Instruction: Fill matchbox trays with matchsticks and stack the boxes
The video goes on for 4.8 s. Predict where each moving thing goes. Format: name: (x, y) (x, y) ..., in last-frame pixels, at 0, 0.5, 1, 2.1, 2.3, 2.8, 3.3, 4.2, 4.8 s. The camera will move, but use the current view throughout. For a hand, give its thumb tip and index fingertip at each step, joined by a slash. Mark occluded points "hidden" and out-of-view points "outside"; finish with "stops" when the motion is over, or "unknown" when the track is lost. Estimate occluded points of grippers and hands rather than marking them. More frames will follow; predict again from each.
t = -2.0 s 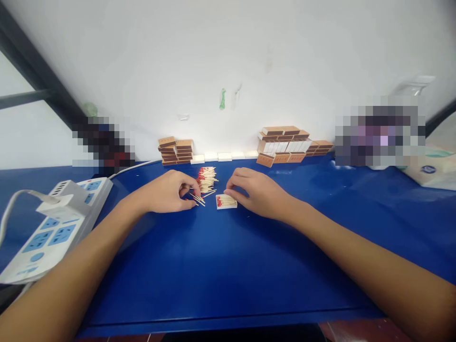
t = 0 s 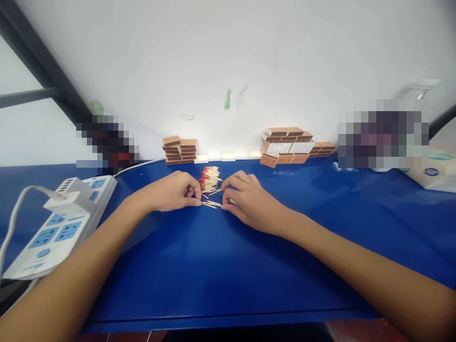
small bunch of red-tipped matchsticks: (212, 203) (211, 204) (208, 209) (234, 188) (235, 195) (234, 199) hidden hidden hidden
left hand: (201, 203)/(198, 204) (204, 206)/(199, 205) (212, 184)/(204, 190) (215, 184)/(220, 173) (225, 200)/(235, 179) (231, 205)/(236, 187) stops
right hand: (224, 204)/(227, 206) (215, 207)/(220, 202) (213, 207)/(219, 205) (241, 185)/(242, 189) (247, 191)/(247, 194) (238, 192)/(242, 195) (240, 188)/(243, 189) (241, 192)/(239, 196) (233, 196)/(235, 200)

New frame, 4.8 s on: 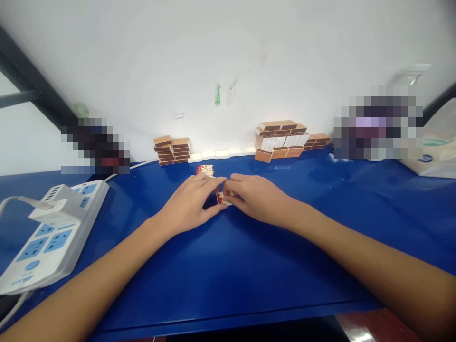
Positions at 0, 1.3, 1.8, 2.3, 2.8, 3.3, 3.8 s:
white matchbox tray with matches: (225, 198) (229, 195) (229, 193) (220, 175) (219, 172) (216, 172) hidden
brown matchbox sleeve: (320, 136) hidden hidden (284, 121) (234, 161) (230, 164) (219, 182)
left hand: (225, 205)/(229, 184) (226, 204)/(228, 176) (225, 202)/(230, 170) (217, 186)/(210, 157) (217, 184)/(208, 156) (216, 182)/(206, 155) (227, 197)/(215, 166)

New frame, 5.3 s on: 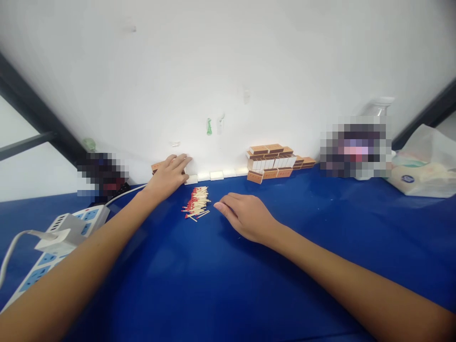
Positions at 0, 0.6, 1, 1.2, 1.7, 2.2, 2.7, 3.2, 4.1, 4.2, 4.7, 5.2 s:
white matchbox tray: (217, 175) (217, 175) (217, 175) (217, 175) (217, 175) (217, 175) (217, 175) (217, 175) (218, 181) (221, 185) (205, 238) (205, 242)
left hand: (185, 176)/(187, 179) (180, 178)/(186, 176) (163, 174)/(148, 164) (161, 172)/(150, 166) (164, 185)/(153, 170) (161, 186)/(155, 174) (164, 178)/(151, 170) (163, 185)/(151, 176) (186, 202)/(187, 194) (190, 204)/(191, 197) (214, 246)/(205, 230) (211, 252)/(205, 241)
right hand: (217, 204)/(224, 212) (218, 201)/(228, 211) (219, 201)/(230, 212) (218, 201)/(229, 213) (218, 201)/(229, 211) (218, 201)/(230, 212) (218, 201)/(231, 212) (242, 179)/(246, 186) (226, 185)/(225, 187) (228, 191)/(228, 193) (211, 190)/(214, 191) (213, 180)/(210, 183)

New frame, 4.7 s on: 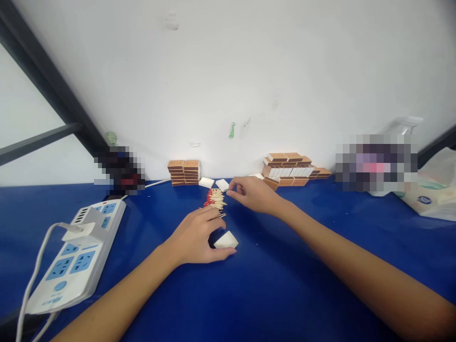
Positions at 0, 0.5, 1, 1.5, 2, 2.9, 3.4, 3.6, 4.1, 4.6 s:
white matchbox tray: (226, 241) (224, 245) (224, 245) (224, 242) (225, 241) (234, 240) (232, 235) stops
small bunch of red-tipped matchsticks: hidden hidden hidden (217, 202) (233, 208) (234, 235) (231, 233) stops
left hand: (235, 251)/(225, 233) (232, 255)/(225, 244) (233, 256)/(224, 245) (233, 253)/(223, 241) (224, 251)/(219, 241) (233, 248)/(225, 236) (232, 245)/(224, 234) stops
right hand: (229, 193)/(232, 194) (230, 183)/(226, 185) (218, 205)/(216, 201) (224, 201)/(223, 204) (235, 211)/(234, 212) (241, 235)/(237, 229) (242, 233)/(245, 236) (243, 233)/(248, 234) (243, 232)/(247, 236) (237, 233)/(239, 237)

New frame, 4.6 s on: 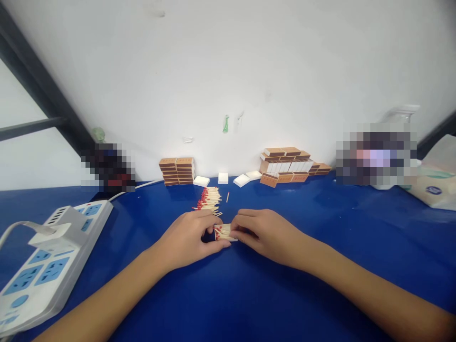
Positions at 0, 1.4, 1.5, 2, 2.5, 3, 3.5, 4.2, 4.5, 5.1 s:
white matchbox tray: (226, 233) (233, 234) (233, 235) (234, 235) (234, 236) (232, 232) (233, 234) (217, 210) (206, 196) (206, 196)
small bunch of red-tipped matchsticks: (224, 232) (232, 234) (232, 234) (233, 234) (233, 235) (231, 232) (232, 234) (217, 210) hidden hidden
left hand: (228, 242)/(221, 234) (230, 246)/(228, 227) (230, 248)/(230, 218) (230, 248)/(232, 208) (230, 248)/(232, 214) (230, 244)/(229, 226) (231, 247)/(230, 230) (216, 219)/(212, 205) (201, 203)/(198, 192) (203, 205)/(199, 195)
right hand: (233, 232)/(235, 236) (239, 225)/(219, 225) (241, 225)/(218, 224) (230, 234)/(230, 235) (235, 228)/(235, 233) (251, 205)/(249, 208) (227, 196)/(231, 200) (225, 199)/(227, 203) (217, 218)/(213, 215) (216, 218)/(215, 215)

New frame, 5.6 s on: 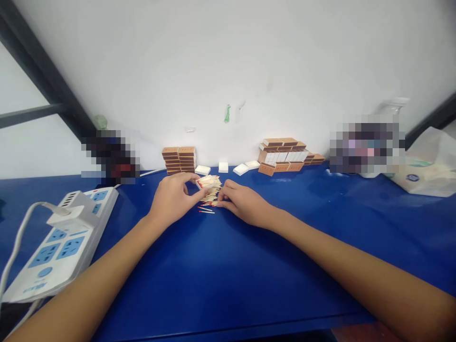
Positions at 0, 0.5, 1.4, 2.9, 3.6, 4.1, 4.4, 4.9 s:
white matchbox tray: (208, 182) (214, 191) (228, 201) (217, 188) (229, 200) stops
few red-tipped matchsticks: (212, 203) (229, 195) (228, 199) hidden hidden hidden hidden hidden
single red-tipped matchstick: hidden (234, 212) (234, 212) (229, 201) (230, 197) (230, 196) hidden hidden
left hand: (205, 188)/(201, 180) (216, 197)/(209, 186) (227, 209)/(224, 196) (217, 195)/(211, 185) (229, 208)/(226, 196) (228, 207)/(225, 192) (227, 206)/(224, 191) (228, 209)/(226, 194)
right hand: (218, 203)/(220, 202) (237, 192)/(238, 196) (233, 198)/(230, 199) (231, 199)/(235, 202) (231, 198)/(233, 198) (231, 194)/(232, 193) (231, 194)/(231, 195) (231, 199)/(231, 201)

